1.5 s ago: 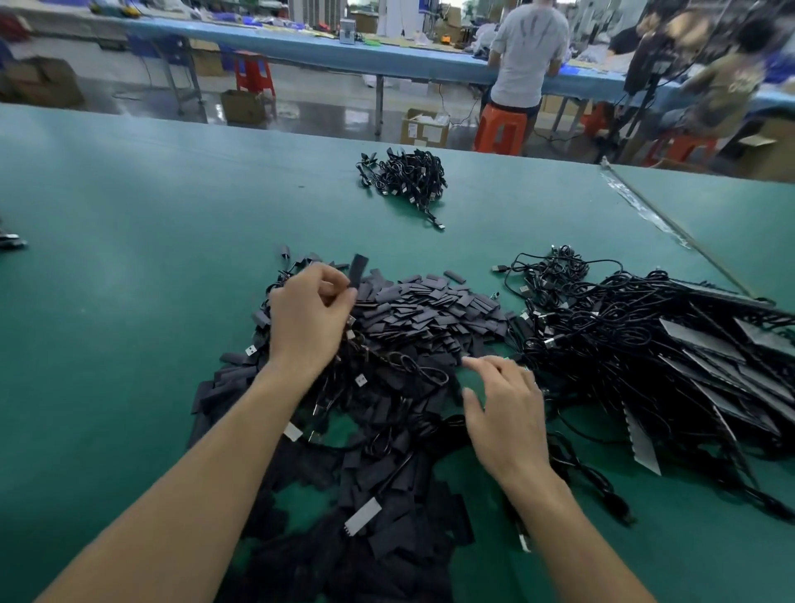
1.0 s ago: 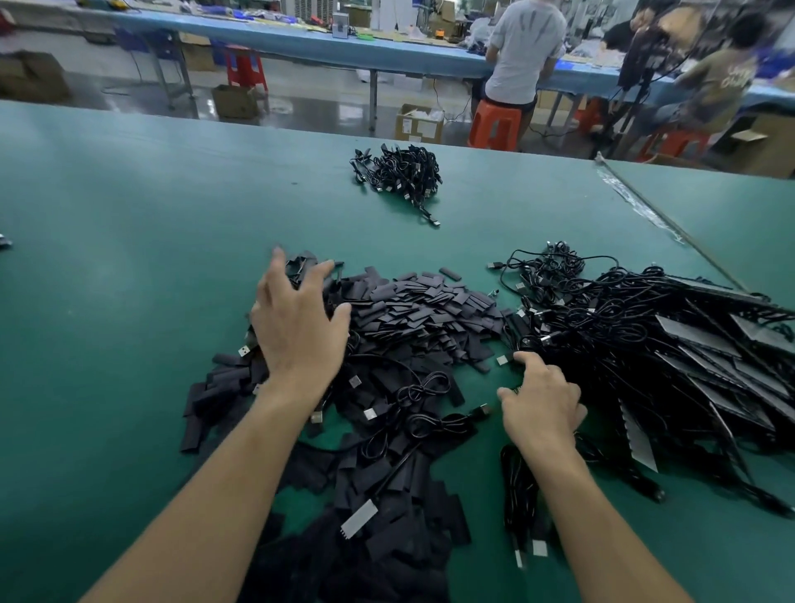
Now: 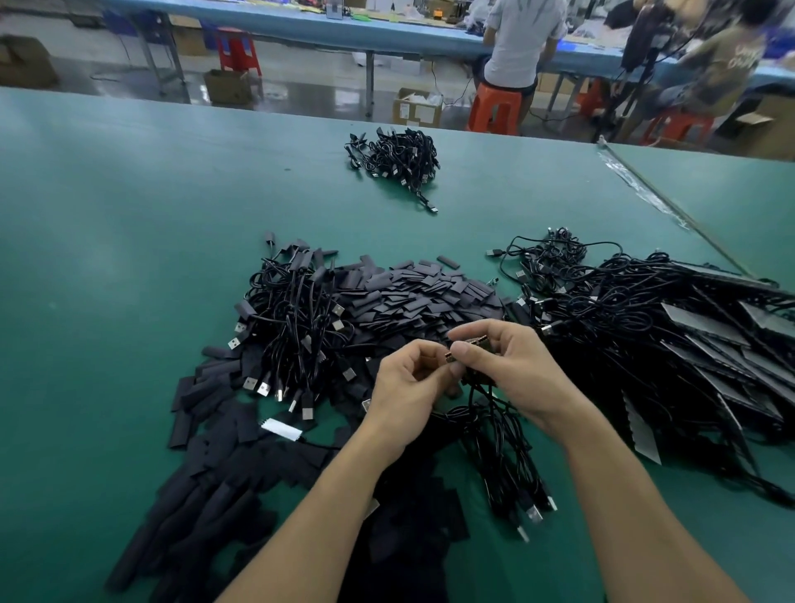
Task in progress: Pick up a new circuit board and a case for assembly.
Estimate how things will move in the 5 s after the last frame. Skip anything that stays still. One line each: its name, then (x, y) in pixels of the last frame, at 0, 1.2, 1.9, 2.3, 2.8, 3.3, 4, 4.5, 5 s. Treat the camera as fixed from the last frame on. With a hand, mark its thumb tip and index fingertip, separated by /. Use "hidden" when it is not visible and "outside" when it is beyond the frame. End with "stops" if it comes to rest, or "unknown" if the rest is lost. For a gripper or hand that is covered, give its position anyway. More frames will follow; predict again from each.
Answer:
green circuit board panel with cables: (467, 349) (472, 366) (557, 342) (562, 359) (567, 381) stops
small green circuit board with USB cable: hidden hidden (423, 296) (304, 268) (351, 334) (356, 332) (343, 321) (357, 343) (350, 338)
left hand: (461, 364)/(453, 365) (464, 375)/(460, 370) (429, 301)/(431, 303) (304, 271)/(306, 265) (346, 341)/(350, 318) (350, 338)/(350, 321) (339, 330)/(340, 322) (354, 348)/(356, 339) (347, 344)/(345, 336)
right hand: (449, 349)/(448, 339) (459, 346)/(450, 361) (531, 328)/(541, 359) (544, 362)/(552, 349) (461, 393)/(452, 384) (444, 370)/(456, 362) (447, 359)/(454, 345) (425, 356)/(424, 351) (394, 352)/(400, 354)

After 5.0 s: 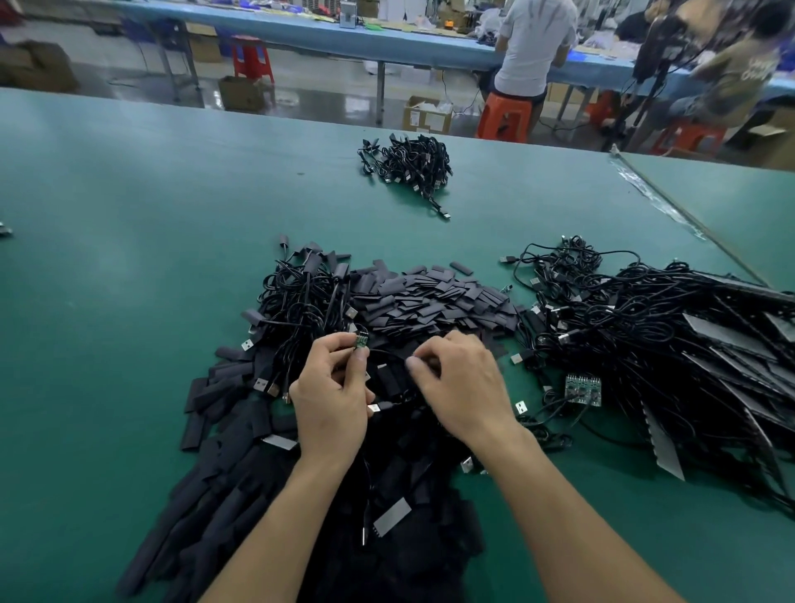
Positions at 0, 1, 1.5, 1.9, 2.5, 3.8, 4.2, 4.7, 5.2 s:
small green circuit board with USB cable: (361, 341) (362, 341) (363, 344) (383, 350) (385, 351) (382, 351) (386, 356) (396, 356) (401, 364)
flat black sleeve case: hidden hidden (422, 337) (431, 343) (423, 351) (449, 356) (429, 377) (417, 367) (438, 363)
left hand: (359, 347)/(357, 339) (360, 348)/(357, 340) (362, 350)/(360, 341) (379, 355)/(386, 344) (392, 361)/(385, 343) (375, 353)/(381, 339) (374, 361)/(388, 343) (388, 362)/(392, 348) (388, 366)/(396, 360)
right hand: (406, 356)/(412, 359) (406, 364)/(410, 345) (428, 343)/(436, 340) (429, 344)/(433, 346) (420, 354)/(419, 348) (434, 363)/(437, 345) (419, 376)/(424, 376) (406, 374)/(402, 363) (423, 376)/(425, 351)

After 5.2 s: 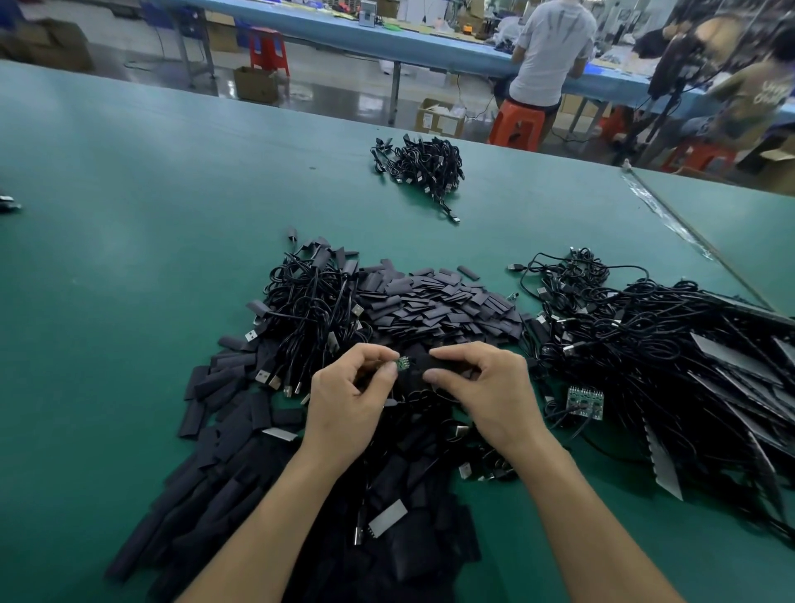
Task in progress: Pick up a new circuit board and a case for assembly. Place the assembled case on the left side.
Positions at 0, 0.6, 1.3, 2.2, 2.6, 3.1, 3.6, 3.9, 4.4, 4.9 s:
small green circuit board with USB cable: (402, 363) (407, 369) (410, 376) (408, 375) (408, 372) (412, 375) (405, 370) (408, 371) (401, 362) (346, 252)
flat black sleeve case: (440, 364) (432, 371) (431, 377) (424, 377) (430, 375) (421, 375) (417, 368) (417, 367) (413, 357) (353, 252)
left hand: (390, 364)/(398, 359) (392, 364)/(407, 364) (392, 370)/(409, 369) (395, 370)/(409, 362) (396, 374)/(404, 368) (400, 378)/(407, 366) (395, 374)/(398, 364) (397, 376)/(402, 364) (402, 371)/(404, 357) (339, 254)/(336, 245)
right hand: (425, 376)/(428, 352) (427, 380)/(426, 366) (424, 385)/(421, 368) (424, 381)/(417, 366) (423, 384)/(423, 348) (421, 385)/(422, 370) (426, 371)/(436, 349) (409, 384)/(430, 345) (496, 378)/(496, 362) (493, 413)/(507, 404)

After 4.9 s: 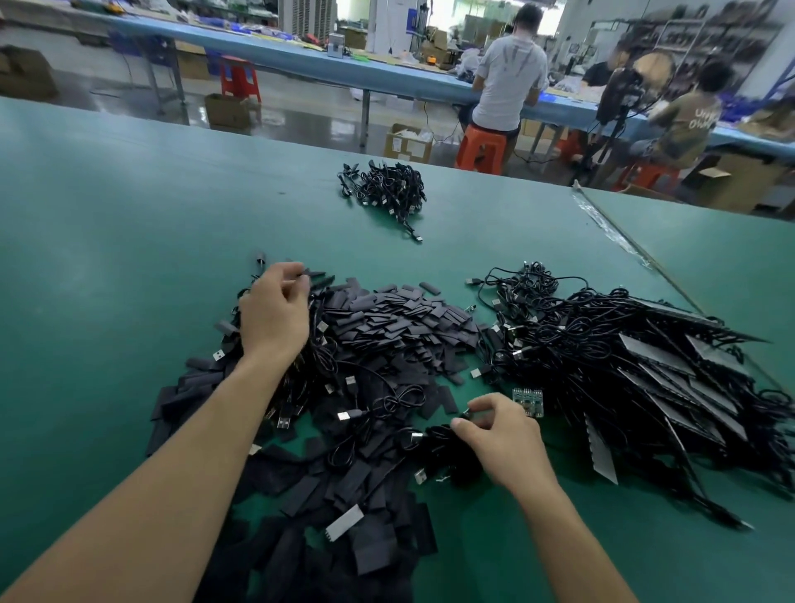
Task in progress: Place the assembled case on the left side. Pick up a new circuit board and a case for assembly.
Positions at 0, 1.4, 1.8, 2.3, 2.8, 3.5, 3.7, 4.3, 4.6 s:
green circuit board panel with cables: (528, 402) (426, 357) (404, 350) (390, 343) (495, 352) (468, 374) stops
small green circuit board with USB cable: hidden hidden hidden (376, 340) (272, 253) (339, 343) (329, 339) (336, 343) (338, 342)
left hand: (305, 277)/(303, 269) (420, 377)/(416, 368) (408, 363)/(409, 367) (387, 345)/(391, 348) (293, 258)/(302, 264) (332, 346)/(339, 335) (324, 343)/(333, 336) (327, 352)/(333, 322) (330, 352)/(338, 325)
right hand: (452, 417)/(465, 409) (429, 368)/(427, 349) (409, 353)/(402, 363) (395, 337)/(384, 351) (496, 344)/(492, 354) (371, 353)/(373, 325) (384, 341)/(390, 332) (407, 334)/(417, 289) (407, 353)/(409, 324)

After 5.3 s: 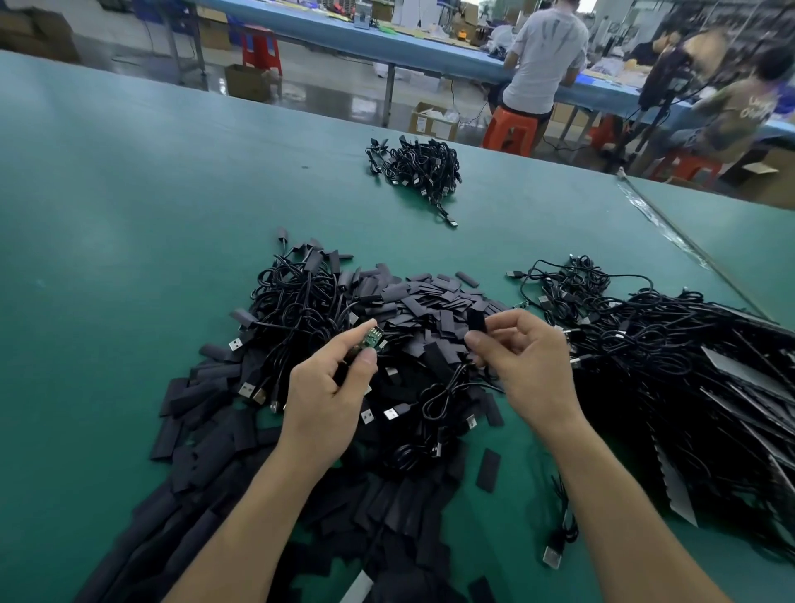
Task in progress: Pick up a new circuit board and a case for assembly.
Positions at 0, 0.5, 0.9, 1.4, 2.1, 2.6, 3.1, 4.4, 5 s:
small green circuit board with USB cable: (371, 338) (388, 348) (398, 358) (415, 377) (415, 369) (409, 373) (398, 367) (396, 366) (405, 375)
flat black sleeve case: (476, 322) (418, 363) (433, 376) (444, 381) (441, 386) (426, 379) (423, 380) (425, 382) (428, 374)
left hand: (368, 351)/(374, 317) (393, 364)/(385, 339) (392, 367)/(398, 349) (401, 372)/(421, 366) (414, 376)/(418, 363) (425, 382)/(416, 372) (404, 376)/(400, 371) (403, 377)/(400, 367) (418, 384)/(413, 376)
right hand: (461, 335)/(471, 327) (410, 373)/(407, 362) (416, 389)/(418, 360) (433, 393)/(432, 369) (416, 393)/(413, 381) (421, 368)/(412, 405) (414, 393)/(407, 374) (422, 401)/(427, 365) (416, 391)/(422, 361)

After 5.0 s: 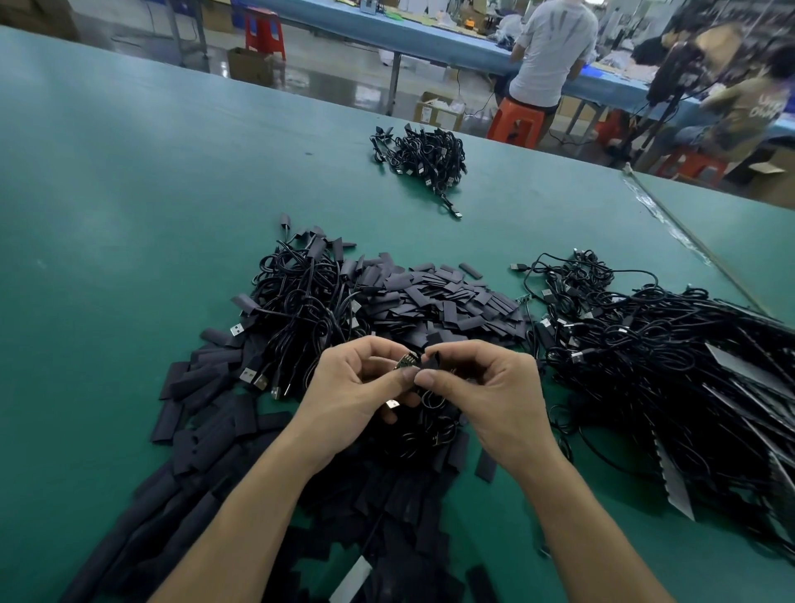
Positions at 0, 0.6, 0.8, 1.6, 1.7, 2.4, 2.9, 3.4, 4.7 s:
small green circuit board with USB cable: (406, 363) (418, 369) (421, 370) (418, 383) (417, 384) (413, 386) (412, 389) (407, 355) (417, 382)
flat black sleeve case: (430, 362) (447, 363) (440, 371) (435, 385) (435, 385) (433, 384) (435, 389) (442, 378) (443, 383)
left hand: (419, 372)/(413, 364) (413, 364)/(424, 371) (415, 368)/(422, 369) (418, 374)/(414, 379) (418, 374)/(411, 380) (413, 376)/(406, 384) (389, 397)/(423, 378) (395, 370)/(403, 354) (396, 379)/(413, 365)
right hand: (417, 379)/(423, 349) (434, 377)/(442, 351) (428, 383)/(431, 359) (419, 391)/(412, 373) (418, 392)/(413, 373) (417, 390)/(413, 376) (424, 396)/(420, 376) (429, 388)/(431, 367) (434, 402)/(432, 359)

